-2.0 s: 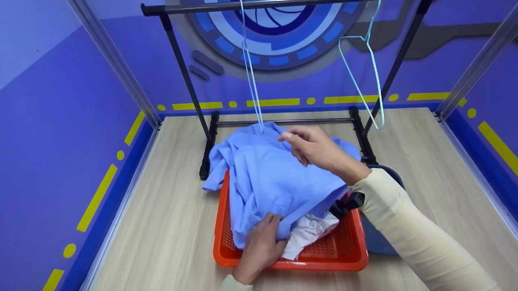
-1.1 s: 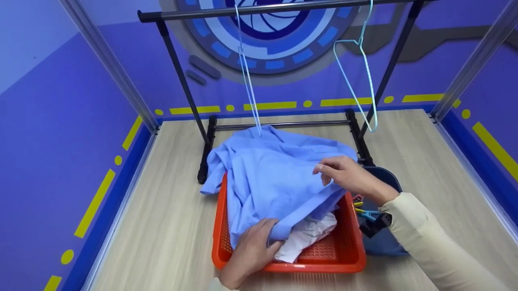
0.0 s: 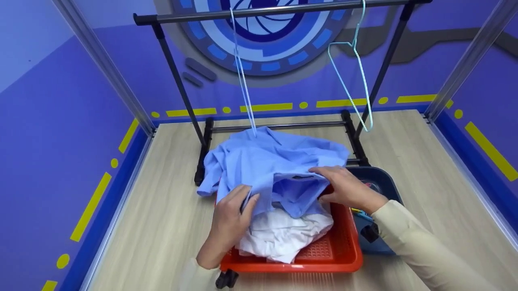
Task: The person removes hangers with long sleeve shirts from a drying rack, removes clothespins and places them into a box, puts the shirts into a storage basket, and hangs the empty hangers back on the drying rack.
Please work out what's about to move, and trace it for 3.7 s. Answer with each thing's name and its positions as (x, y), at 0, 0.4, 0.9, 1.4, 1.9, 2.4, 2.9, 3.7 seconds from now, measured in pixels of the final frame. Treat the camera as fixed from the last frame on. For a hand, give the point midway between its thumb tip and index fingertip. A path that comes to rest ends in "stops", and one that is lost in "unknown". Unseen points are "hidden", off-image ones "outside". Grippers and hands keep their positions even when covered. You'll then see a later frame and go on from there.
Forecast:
light blue long sleeve shirt: (271, 168) (269, 165) (260, 165) (258, 167) (263, 167) (263, 171) stops
left hand: (260, 198) (260, 197) (259, 183) (292, 203) (282, 186) (291, 197) (280, 200) (272, 195)
right hand: (317, 189) (316, 185) (305, 183) (280, 187) (286, 200) (281, 219) (315, 197) (338, 195)

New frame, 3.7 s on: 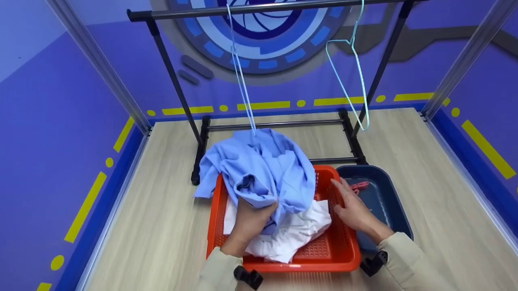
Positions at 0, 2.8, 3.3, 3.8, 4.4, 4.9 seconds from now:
light blue long sleeve shirt: (261, 172) (294, 184) (288, 182) (290, 183) (293, 176) (295, 179)
left hand: (270, 195) (319, 207) (310, 202) (285, 190) (263, 194) (284, 194)
right hand: (336, 194) (324, 186) unknown

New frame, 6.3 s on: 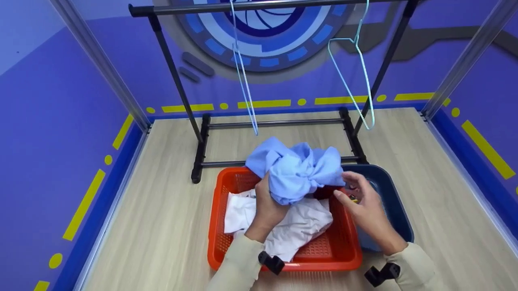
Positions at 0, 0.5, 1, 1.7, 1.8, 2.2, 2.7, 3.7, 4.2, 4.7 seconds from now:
light blue long sleeve shirt: (295, 170) (292, 170) (290, 192) (267, 206) (259, 206) (238, 204) (257, 207) (281, 208) (281, 207) (285, 210)
left hand: (293, 182) (293, 183) (292, 195) (253, 187) (243, 184) (203, 177) (227, 182) (281, 220) (280, 204) (288, 216)
right hand: (339, 185) (346, 198) (345, 197) (348, 194) (348, 194) (344, 195) stops

